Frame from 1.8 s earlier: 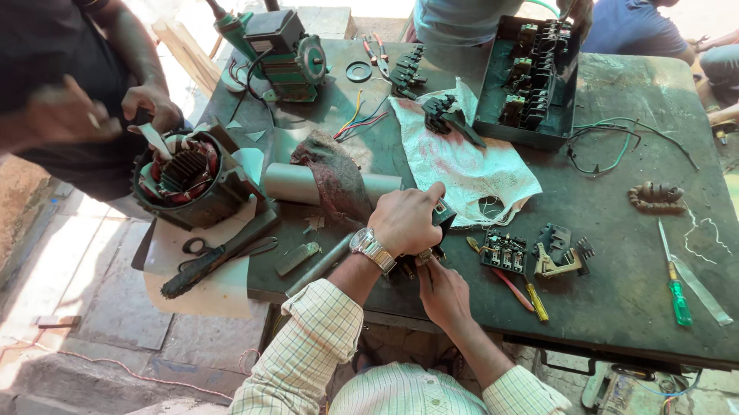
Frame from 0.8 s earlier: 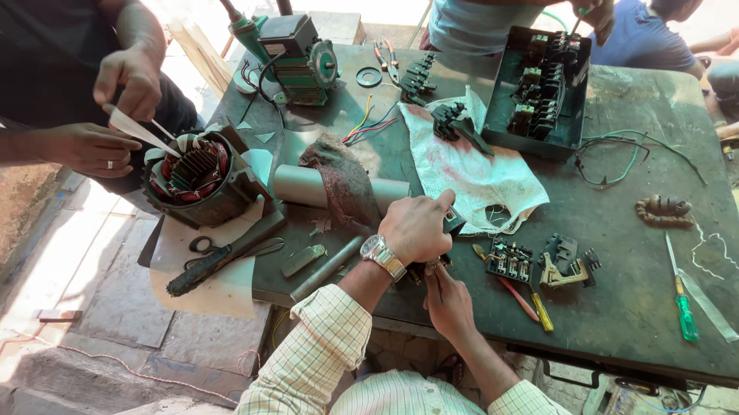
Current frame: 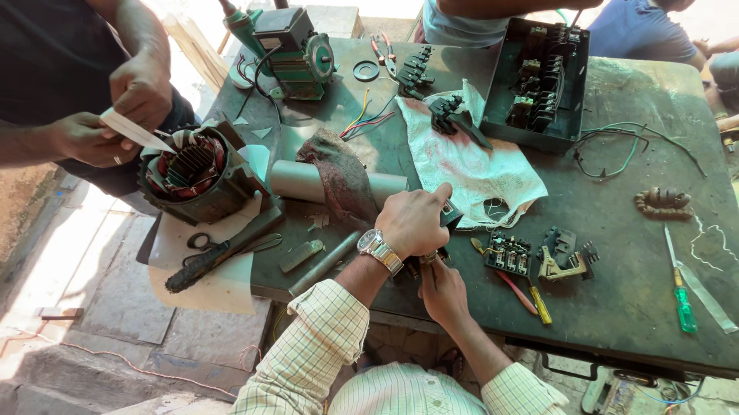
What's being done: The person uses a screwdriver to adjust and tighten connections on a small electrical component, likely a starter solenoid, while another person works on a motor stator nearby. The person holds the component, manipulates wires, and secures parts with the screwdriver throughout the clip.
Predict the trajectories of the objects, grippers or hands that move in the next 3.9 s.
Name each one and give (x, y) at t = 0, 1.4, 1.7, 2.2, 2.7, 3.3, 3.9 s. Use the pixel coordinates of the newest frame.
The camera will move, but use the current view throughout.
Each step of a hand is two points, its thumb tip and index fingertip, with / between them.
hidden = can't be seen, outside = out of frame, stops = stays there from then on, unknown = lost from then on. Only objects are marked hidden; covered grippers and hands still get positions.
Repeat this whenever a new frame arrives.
right hand: (424, 263)/(419, 267) (425, 263)/(419, 265) (425, 265)/(420, 264) (426, 264)/(421, 263) (427, 265)/(422, 259) (439, 261)/(438, 246) (438, 260)/(437, 246)

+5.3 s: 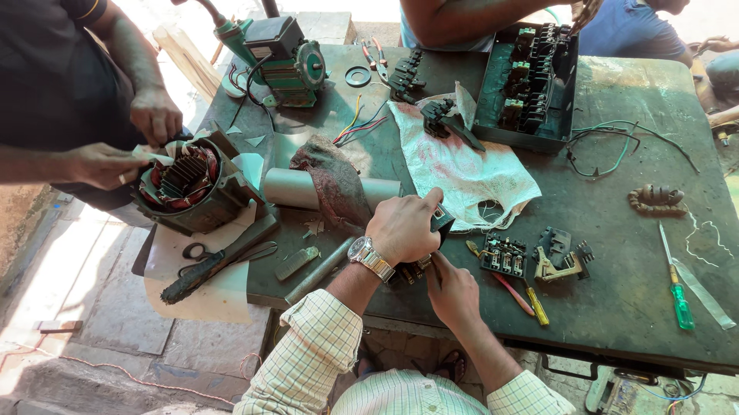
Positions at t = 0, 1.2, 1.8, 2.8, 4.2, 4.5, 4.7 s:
right hand: (430, 266)/(427, 251) (431, 266)/(423, 254) (429, 264)/(419, 258) (429, 264)/(424, 266) stops

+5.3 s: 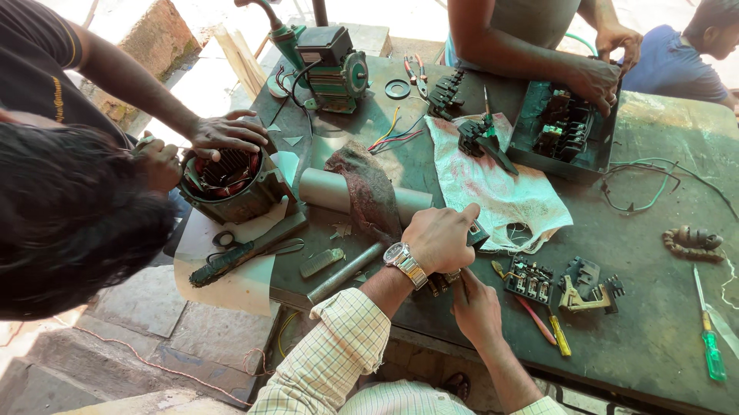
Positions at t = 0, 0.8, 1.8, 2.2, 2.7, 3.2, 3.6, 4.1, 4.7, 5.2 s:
black metal starter box: (456, 257) (456, 258) (456, 258) (457, 259) (455, 259) (453, 261) (452, 258) (426, 250) (466, 282) (429, 276)
small piece of sandpaper: (454, 277) (454, 278) (454, 277) (454, 278) (452, 279) (450, 278) (454, 277) (583, 331) (577, 332) (564, 350)
left hand: (461, 248)/(465, 223) (460, 249)/(464, 225) (463, 249)/(469, 223) (464, 250)/(468, 225) (463, 249)/(468, 224) (461, 250)/(466, 225) (461, 249)/(470, 221) (378, 285)/(367, 245) (335, 354)/(339, 324) (397, 296)/(389, 256)
right hand: (459, 280)/(453, 274) (457, 280)/(450, 272) (456, 280)/(450, 271) (457, 281)/(451, 273) (456, 282)/(450, 271) (455, 284)/(452, 270) (457, 288)/(454, 271) (594, 344)/(586, 332) (588, 344)/(583, 329) (590, 354)/(564, 348)

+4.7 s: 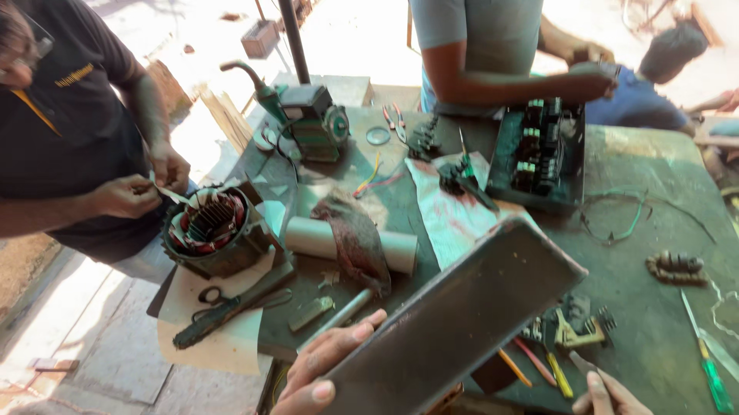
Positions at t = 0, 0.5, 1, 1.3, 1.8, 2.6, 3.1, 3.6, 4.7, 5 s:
black metal starter box: (450, 329) (421, 317) (441, 324) (446, 326) (414, 320) (430, 336) (427, 331) (428, 332) (423, 327) (423, 328)
yellow-handled screwdriver: (555, 370) (555, 370) (555, 370) (555, 370) (555, 370) (549, 368) (468, 352) (459, 354) (518, 387) (529, 412)
small piece of sandpaper: (581, 363) (568, 385) (521, 372) (504, 368) (481, 339) stops
left hand: (324, 410)/(326, 379) (391, 339)/(380, 298) (412, 361)/(408, 326) (418, 366)/(414, 334) (385, 353)/(379, 320) (397, 374)/(401, 344) (391, 369)/(395, 337) (394, 369)/(397, 338) (390, 359)/(390, 330) (387, 361)/(389, 328)
right hand: (593, 376)/(587, 360) (594, 388)/(567, 382) (522, 378)/(521, 366) (511, 374)/(509, 362) (562, 364)/(567, 355) (579, 374)/(577, 363) (478, 353)/(479, 339) (464, 353)/(470, 341) (528, 392)/(530, 388) outside

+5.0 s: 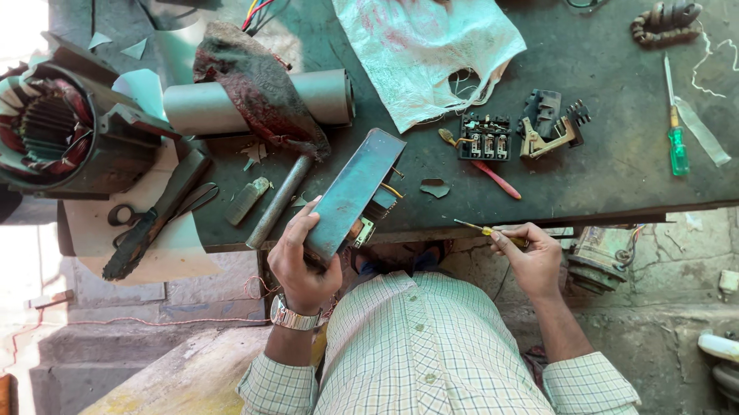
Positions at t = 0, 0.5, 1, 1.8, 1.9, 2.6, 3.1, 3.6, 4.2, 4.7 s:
black metal starter box: (356, 198) (368, 202) (370, 206) (369, 204) (369, 205) (354, 198) (368, 204) stops
yellow-handled screwdriver: (491, 232) (472, 219) (414, 227) (423, 220) (430, 216) (457, 222) (464, 224) (418, 225) (416, 222) (451, 218)
left hand: (325, 244)/(311, 214) (336, 244)/(326, 220) (341, 251)/(334, 228) (341, 251)/(335, 227) (339, 252)/(336, 227) (324, 242)/(316, 211) (334, 249)/(335, 220) (336, 255)/(342, 223) (340, 256)/(345, 222) (334, 249)/(336, 217)
right hand: (498, 234)/(500, 232) (482, 222)/(494, 196) (413, 235)/(415, 209) (418, 224)/(421, 210) (427, 219)/(433, 203) (466, 218)/(472, 214) (473, 220)/(480, 211) (412, 228)/(417, 219) (403, 235)/(396, 228) (460, 212)/(461, 206)

